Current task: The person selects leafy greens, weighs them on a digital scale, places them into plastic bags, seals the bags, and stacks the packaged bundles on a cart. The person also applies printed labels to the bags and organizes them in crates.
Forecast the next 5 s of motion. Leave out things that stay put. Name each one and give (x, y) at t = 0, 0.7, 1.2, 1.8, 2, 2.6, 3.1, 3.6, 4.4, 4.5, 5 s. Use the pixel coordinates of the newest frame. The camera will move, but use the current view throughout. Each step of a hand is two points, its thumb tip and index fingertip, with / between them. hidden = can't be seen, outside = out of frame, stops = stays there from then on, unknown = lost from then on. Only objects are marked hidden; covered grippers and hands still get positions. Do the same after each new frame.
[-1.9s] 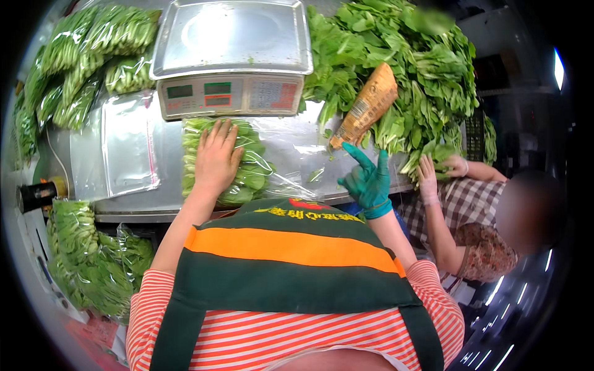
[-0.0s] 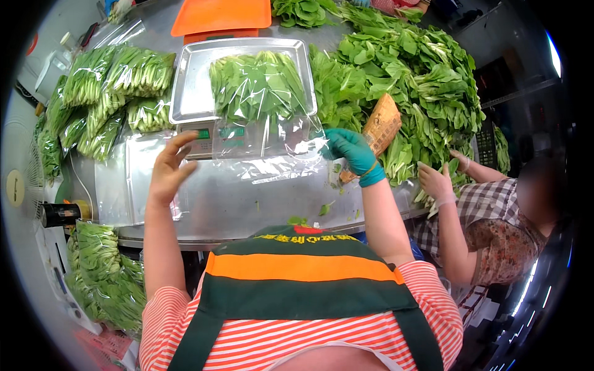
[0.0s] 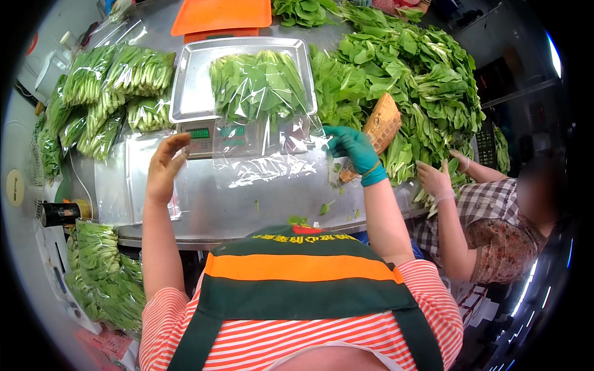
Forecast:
clear plastic bag of greens: (260, 97) (256, 96) (254, 187) (257, 188) (249, 183) (229, 186) (85, 257) (90, 261) stops
brown woven wrapping sheet: (378, 130) (378, 130) (378, 130) (378, 130) (378, 130) (378, 130) (378, 130) (363, 137) (267, 184) stops
left hand: (189, 152)/(192, 146) (217, 145)/(229, 127) (207, 198)/(215, 207) (204, 184)/(200, 165) (272, 217)/(277, 194) (198, 200)/(204, 176) (82, 276)/(77, 277) (83, 202)/(72, 195) (253, 217)/(262, 188) (248, 217)/(257, 188) (242, 212)/(250, 187)
right hand: (340, 128)/(327, 132) (320, 134)/(307, 121) (300, 185)/(297, 199) (304, 186)/(301, 197) (307, 183)/(306, 190) (274, 166)/(265, 154) (278, 186)/(268, 179) (366, 147)/(374, 142) (404, 211)/(403, 212) (394, 232)/(393, 232) (401, 209)/(403, 216)

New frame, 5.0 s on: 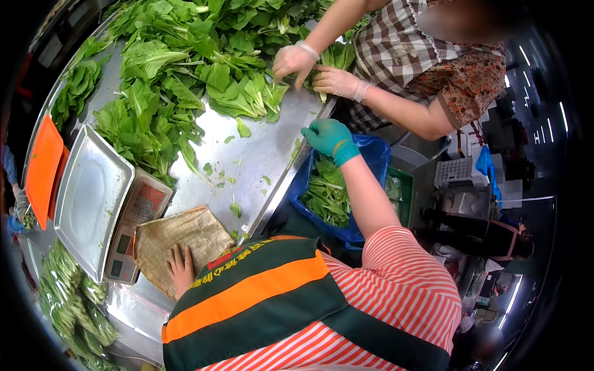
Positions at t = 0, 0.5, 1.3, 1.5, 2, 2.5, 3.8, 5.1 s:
bunch of large-leaf greens: (334, 59) (334, 59) (322, 62) (322, 60) (316, 75) (139, 196) (70, 207) (63, 203)
left hand: (201, 267)/(184, 248) (203, 268)/(185, 249) (205, 273)/(185, 254) (206, 271)/(186, 253) (199, 265)/(175, 241) (183, 222)/(171, 197) (89, 212)/(99, 227) (77, 205)/(87, 214)
right hand: (305, 132)/(315, 134) (330, 69)/(342, 72) (297, 44)/(297, 41) (321, 72)/(328, 68) (318, 86)/(315, 79) (189, 215)/(161, 189) (88, 200)/(101, 189) (84, 214)/(95, 196)

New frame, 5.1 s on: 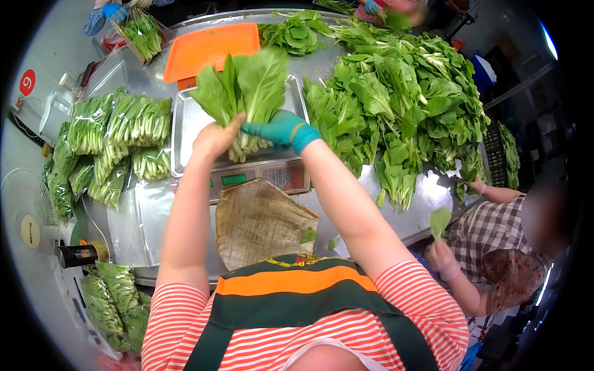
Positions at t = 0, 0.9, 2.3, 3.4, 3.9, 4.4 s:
bunch of large-leaf greens: (241, 97) (250, 105) stops
left hand: (245, 112)/(231, 125) (233, 129)/(217, 137) (266, 229)/(260, 226) (322, 210)/(326, 202) (312, 209)/(313, 202) (313, 209)/(314, 209)
right hand: (244, 126)/(254, 125) (291, 113)/(295, 99) (389, 196)/(389, 203) (374, 188)/(381, 185) (380, 187)/(385, 180) (386, 198)/(391, 196)

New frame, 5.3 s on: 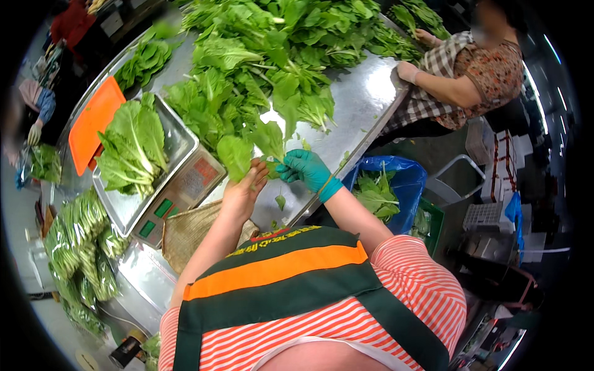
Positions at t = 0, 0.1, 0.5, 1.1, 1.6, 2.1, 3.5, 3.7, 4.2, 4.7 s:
bunch of small-leaf greens: (236, 158) (243, 150) (268, 185) (237, 158) (227, 171) (237, 170) (241, 163) (226, 169) (227, 170) (217, 173)
left hand: (251, 170)/(256, 163) (256, 166)/(258, 158) (264, 181)/(267, 174) (249, 173)/(252, 168) (247, 171)/(254, 163) (249, 182)/(252, 176) (255, 185)/(253, 173) (247, 184)/(250, 178) (254, 191)/(248, 183) (242, 181)/(241, 181)
right hand: (288, 157)/(283, 160) (278, 163)/(274, 165) (276, 152)/(271, 154) (316, 119)/(321, 115) (289, 146)/(277, 157) (314, 123)/(317, 119) (305, 114)/(316, 119) (303, 140)/(307, 138) (325, 114)/(327, 107) (321, 130)/(313, 132)

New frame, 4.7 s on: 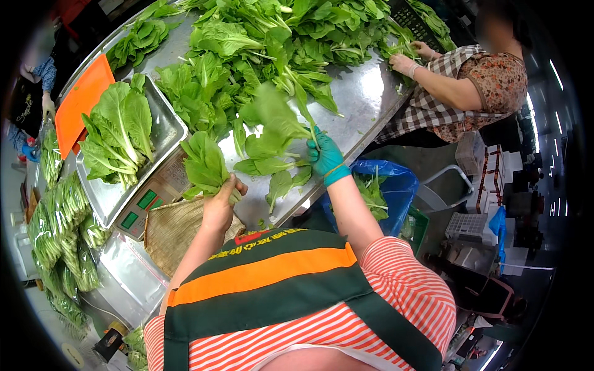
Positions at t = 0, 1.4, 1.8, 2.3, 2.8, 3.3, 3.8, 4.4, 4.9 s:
bunch of small-leaf greens: (207, 165) (204, 163) (197, 171) (202, 169) (216, 165) (205, 166) (206, 159) (204, 160) (206, 147)
left hand: (233, 176)/(231, 176) (235, 177)/(233, 169) (227, 179)/(227, 178) (236, 175)/(235, 173) (242, 183)/(241, 173) (237, 175)/(238, 171) (236, 171)/(234, 158) (231, 178)/(230, 168) (239, 165)/(230, 149)
right hand: (319, 128)/(310, 129) (287, 150)/(287, 138) (294, 79)/(292, 71) (288, 142)/(281, 137) (280, 95)/(275, 82) (305, 104)/(305, 96) (252, 174)/(251, 174) (288, 105)/(288, 103) (262, 154)/(252, 157)

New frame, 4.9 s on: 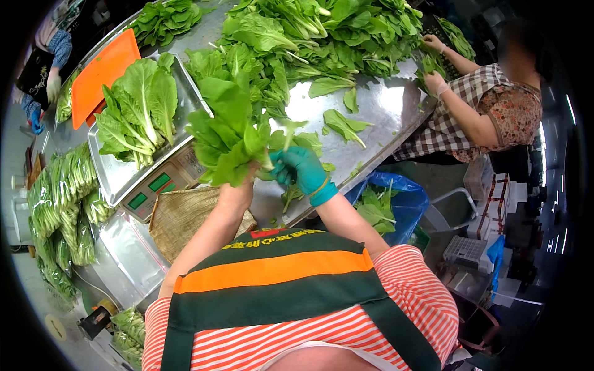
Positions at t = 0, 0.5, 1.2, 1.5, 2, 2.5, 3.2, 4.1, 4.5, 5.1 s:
bunch of small-leaf greens: (230, 137) (211, 140) (228, 149) (238, 155) (226, 148) (225, 137) (263, 151) (242, 129) (236, 129) (268, 188)
left hand: (261, 160)/(254, 143) (249, 155)/(248, 144) (260, 174)/(262, 160) (262, 182)/(267, 177) (252, 177)/(253, 174) (259, 156)/(259, 147) (274, 165)/(267, 140) (266, 154)/(258, 138) (263, 153)/(256, 137) (260, 239)/(270, 216)
right hand: (285, 153)/(275, 154) (281, 156)/(270, 157) (309, 147)/(307, 148) (313, 145)/(314, 132) (335, 100)/(339, 94) (312, 128)/(307, 120) (299, 137)/(296, 130) (283, 152)/(278, 152) (281, 154)/(278, 147) (312, 89)/(314, 79)

